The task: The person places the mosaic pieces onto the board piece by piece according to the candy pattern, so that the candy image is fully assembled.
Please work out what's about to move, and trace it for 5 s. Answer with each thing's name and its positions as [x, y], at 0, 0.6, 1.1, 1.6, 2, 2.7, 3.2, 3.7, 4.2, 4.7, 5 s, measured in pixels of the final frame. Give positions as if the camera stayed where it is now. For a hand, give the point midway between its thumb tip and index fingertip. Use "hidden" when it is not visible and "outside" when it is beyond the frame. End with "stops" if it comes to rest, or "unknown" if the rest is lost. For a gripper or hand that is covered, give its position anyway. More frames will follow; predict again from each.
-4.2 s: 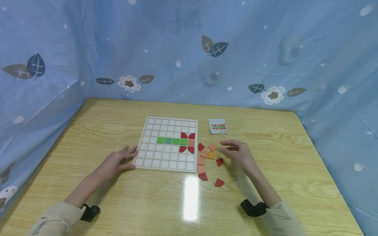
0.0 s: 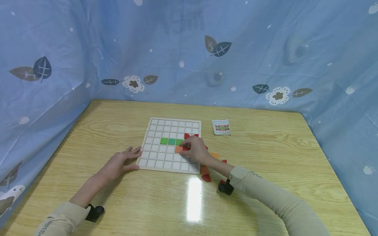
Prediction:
salmon-orange square tile: [207, 155] [207, 155] [207, 155] [207, 155] [207, 155] [208, 153] [204, 149] [187, 151] [177, 149] [168, 146] [169, 147]
right hand: [180, 151] [180, 151] [184, 149] [215, 151] [217, 159] [209, 155] [205, 152] [188, 153] [178, 150] [168, 148] [168, 148]

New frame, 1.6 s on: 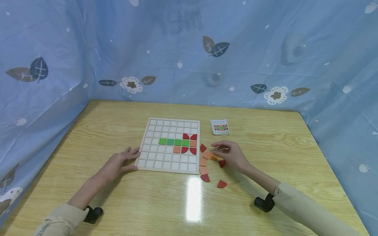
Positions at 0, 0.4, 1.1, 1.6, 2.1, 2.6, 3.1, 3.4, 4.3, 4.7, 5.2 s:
salmon-orange square tile: [206, 155] [206, 155] [207, 153] [202, 149] [186, 151] [176, 150] [167, 147] stops
right hand: [213, 151] [216, 159] [208, 155] [204, 152] [187, 154] [177, 151] [167, 148] [167, 149] [169, 149] [170, 150] [182, 146]

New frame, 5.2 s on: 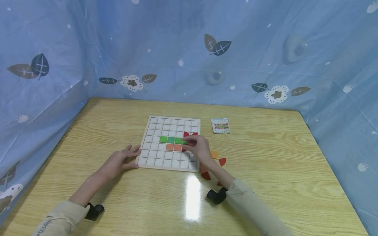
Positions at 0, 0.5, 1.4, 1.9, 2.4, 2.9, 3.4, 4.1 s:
salmon-orange square tile: [204, 169] [204, 169] [204, 169] [204, 169] [208, 169] [210, 168] [205, 152] [191, 137]
right hand: [183, 145] [218, 145] [209, 171] [207, 170] [210, 171] [212, 169] [208, 154] [193, 139]

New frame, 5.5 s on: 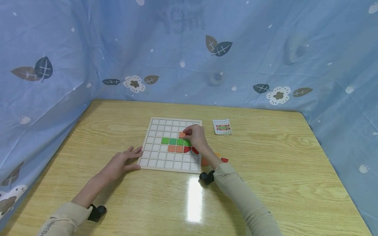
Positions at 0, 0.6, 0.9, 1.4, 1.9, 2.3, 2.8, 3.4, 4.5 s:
salmon-orange square tile: [205, 161] [205, 161] [205, 161] [205, 161] [205, 161] [205, 161] [207, 162] [198, 147] [182, 135]
right hand: [183, 135] [184, 135] [183, 135] [198, 134] [212, 152] [208, 165] [208, 165] [201, 150] [184, 136]

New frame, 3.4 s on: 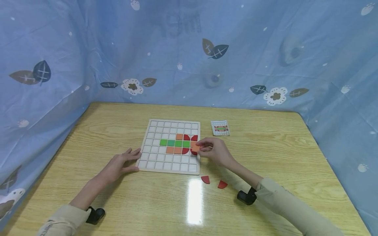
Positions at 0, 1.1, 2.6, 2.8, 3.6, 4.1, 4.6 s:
salmon-orange square tile: [196, 148] [180, 136] [174, 136] stops
right hand: [199, 151] [182, 137] [174, 137] [174, 136] [173, 136] [186, 136] [206, 149]

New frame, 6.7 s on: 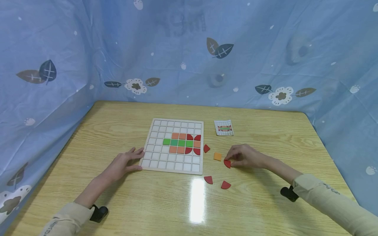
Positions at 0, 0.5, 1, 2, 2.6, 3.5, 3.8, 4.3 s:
red quarter-circle tile: [227, 163] [227, 164] [227, 165] [199, 138] [180, 134] [168, 136] stops
right hand: [228, 165] [227, 165] [228, 167] [201, 140] [180, 134] [167, 137] stops

